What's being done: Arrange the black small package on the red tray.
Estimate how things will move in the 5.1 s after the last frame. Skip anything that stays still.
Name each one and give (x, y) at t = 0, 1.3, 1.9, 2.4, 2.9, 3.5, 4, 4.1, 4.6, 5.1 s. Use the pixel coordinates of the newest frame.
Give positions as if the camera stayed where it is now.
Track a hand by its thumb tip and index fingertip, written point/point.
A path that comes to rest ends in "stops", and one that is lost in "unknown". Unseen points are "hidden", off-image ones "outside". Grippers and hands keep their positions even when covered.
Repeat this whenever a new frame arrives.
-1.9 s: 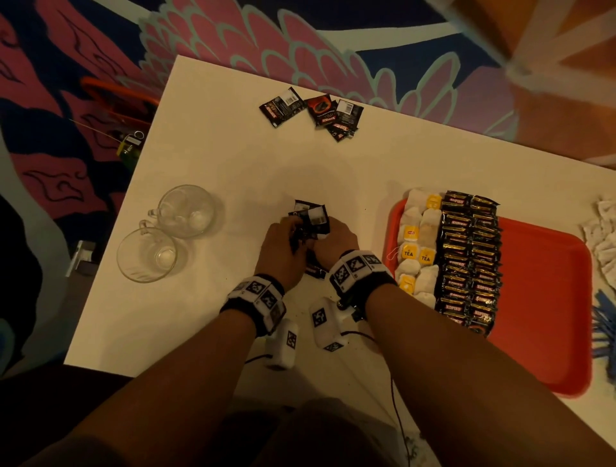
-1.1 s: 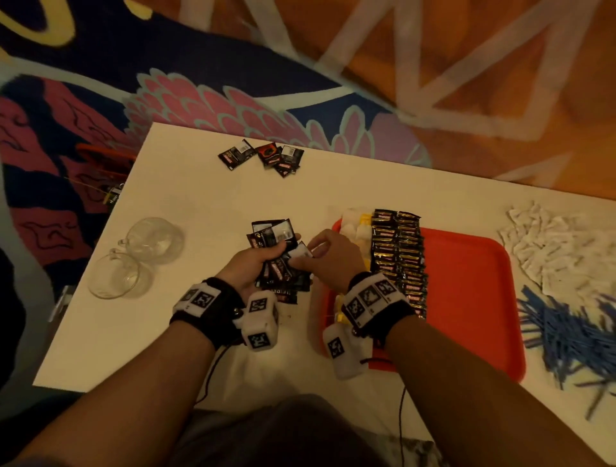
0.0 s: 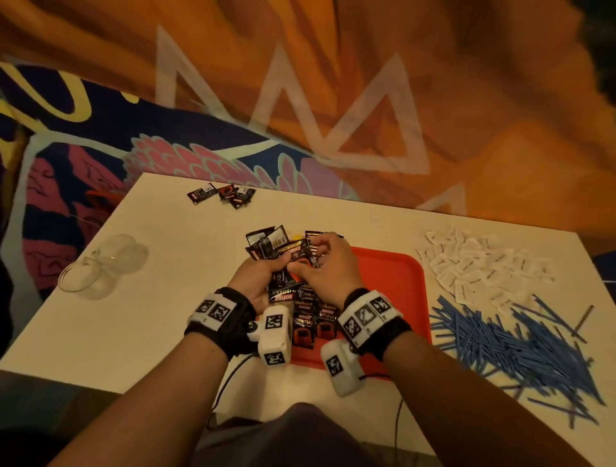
bunch of black sachets: (279, 254) (253, 258) (231, 248) (233, 256) (222, 263) (222, 267) (226, 260) (235, 258) (274, 257) (290, 257)
left hand: (292, 259)/(298, 255) (256, 245)/(269, 250) (230, 236)/(251, 241) (234, 252)/(244, 247) (226, 265)/(236, 262) (221, 257)/(230, 257) (238, 258)/(245, 251) (246, 256)/(253, 250) (270, 252)/(280, 246) (278, 250)/(284, 244)
right hand: (289, 265)/(308, 245) (271, 261)/(276, 257) (263, 271)/(248, 263) (230, 263)/(255, 251) (264, 237)/(268, 223) (240, 248)/(230, 238) (259, 275)/(245, 261) (255, 257)/(268, 249) (300, 257)/(311, 246) (322, 263)/(308, 238)

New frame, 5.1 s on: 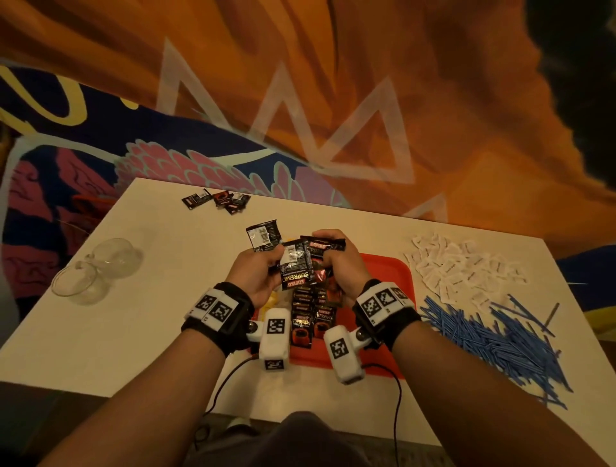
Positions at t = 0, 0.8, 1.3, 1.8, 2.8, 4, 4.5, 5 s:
bunch of black sachets: (294, 258) (277, 260) (282, 262) (300, 257) (324, 258) (307, 254) (303, 259) (295, 244)
left hand: (282, 251)/(287, 246) (277, 255)/(279, 254) (288, 260)/(294, 258) (278, 251)/(283, 247) (327, 268)/(331, 270) (308, 238)/(322, 235) (311, 237)/(322, 240) (305, 253)/(308, 240)
right hand: (324, 263)/(312, 239) (300, 246)/(298, 238) (317, 269)/(300, 250) (312, 258)/(318, 252) (323, 256)/(315, 233) (285, 282)/(285, 241) (283, 294)/(283, 219) (306, 258)/(316, 255)

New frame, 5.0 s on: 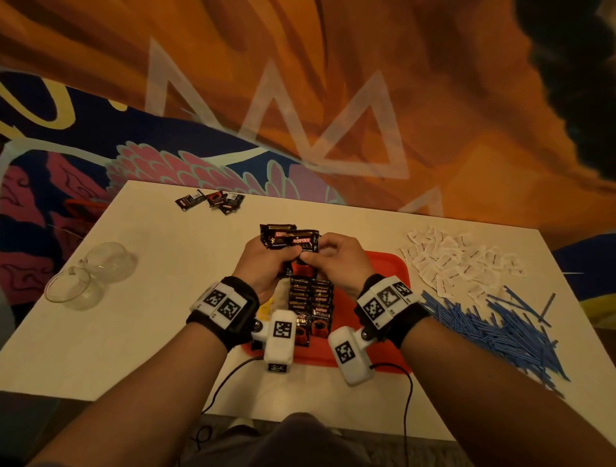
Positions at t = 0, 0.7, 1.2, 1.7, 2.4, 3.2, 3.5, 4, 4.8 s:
bunch of black sachets: (289, 243) (268, 268) (258, 313) (280, 324) (296, 315) (289, 288) (281, 281) (283, 273) (270, 281)
black sachet with red cup: hidden (309, 286) (327, 331) (321, 333) (320, 328) (320, 323) (320, 323) hidden hidden
left hand: (299, 252)/(302, 239) (278, 259)/(283, 261) (264, 309)/(265, 306) (287, 330)/(288, 308) (298, 325)/(294, 293) (296, 296)/(293, 272) (291, 282)/(288, 268) (299, 275)/(293, 265) (287, 280)/(284, 275)
right hand: (300, 257)/(310, 253) (318, 287)/(323, 281) (331, 333)/(335, 330) (325, 332)/(334, 330) (322, 323)/(333, 320) (323, 304)/(325, 297) (323, 300)/(339, 284) (292, 291)/(297, 291) (292, 318)/(300, 315)

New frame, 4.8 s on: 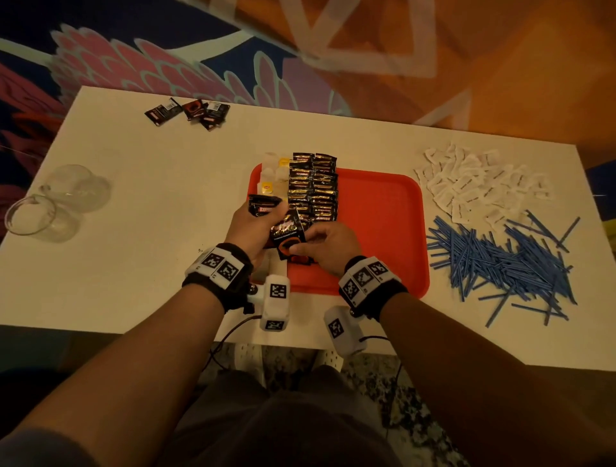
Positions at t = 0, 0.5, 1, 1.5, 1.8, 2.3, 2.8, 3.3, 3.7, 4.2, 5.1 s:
bunch of black sachets: (264, 207) (235, 249) (230, 253) (265, 230) (277, 218) (287, 224) (292, 243) (294, 245) (288, 242) (275, 222) (270, 228)
black sachet with red cup: (288, 235) (301, 260) (298, 257) hidden hidden hidden hidden hidden hidden hidden hidden
black sachet with red cup: hidden hidden hidden hidden (296, 245) (302, 252) (329, 254) (324, 255) (324, 262) (326, 260) hidden
left hand: (284, 206)/(280, 201) (247, 240)/(250, 237) (239, 243)/(248, 244) (286, 231)/(281, 224) (297, 217)/(297, 213) (308, 224)/(303, 214) (300, 253)/(291, 219) (301, 250)/(292, 221) (294, 242)/(283, 220) (283, 218)/(285, 215) (287, 227)/(285, 221)
right hand: (292, 249)/(300, 245) (307, 266)/(313, 263) (304, 261)/(311, 263) (291, 244)/(298, 249) (296, 249)/(303, 247) (307, 256)/(311, 252) (334, 262)/(338, 261) (328, 256)/(338, 252) (330, 257)/(339, 253) (333, 243)/(339, 243) (300, 258)/(302, 251)

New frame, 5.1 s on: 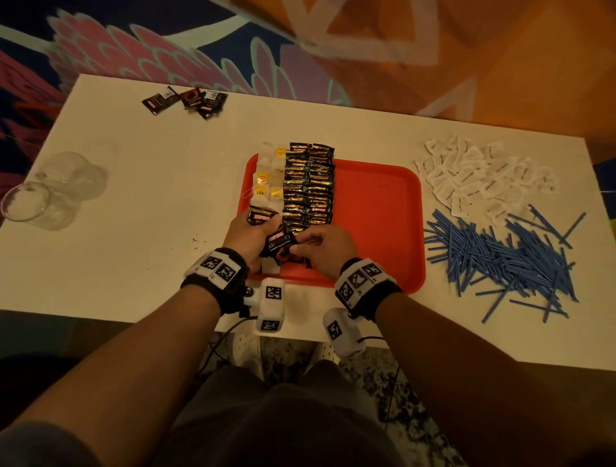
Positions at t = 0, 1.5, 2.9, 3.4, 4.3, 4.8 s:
bunch of black sachets: (262, 218) (280, 244) hidden hidden hidden hidden
left hand: (279, 217)/(278, 211) (284, 220)/(285, 216) (294, 251)/(284, 242) (294, 254)/(282, 243) (277, 231)/(272, 224) (217, 170)/(207, 156)
right hand: (292, 248)/(294, 241) (287, 247)/(290, 244) (321, 253)/(329, 252) (321, 246)/(333, 242) (323, 232)/(339, 222) (267, 188)/(276, 176)

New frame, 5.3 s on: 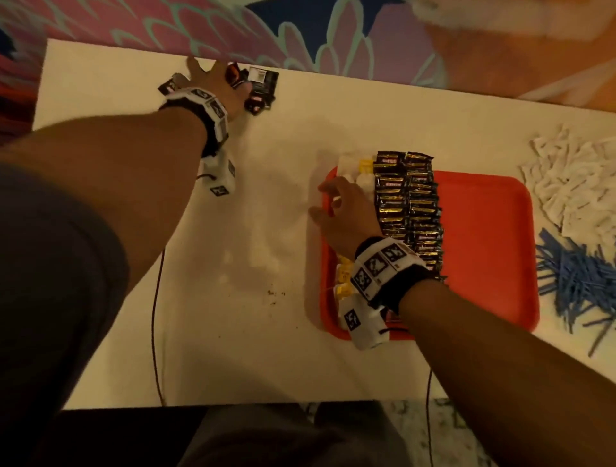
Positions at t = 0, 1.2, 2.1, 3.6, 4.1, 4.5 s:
small bunch of black sachets: (236, 85) (229, 223) (251, 260) (484, 335) (484, 329) (458, 344)
left hand: (248, 86)/(226, 55) (226, 229)/(193, 202) (256, 255)/(271, 241) (499, 344)/(471, 299) (502, 334)/(478, 294) (470, 340)/(466, 317)
right hand: (311, 205)/(320, 186) (249, 235)/(248, 216) (261, 258)/(261, 231) (515, 338)/(511, 292) (543, 292)/(555, 276) (532, 306)/(553, 307)

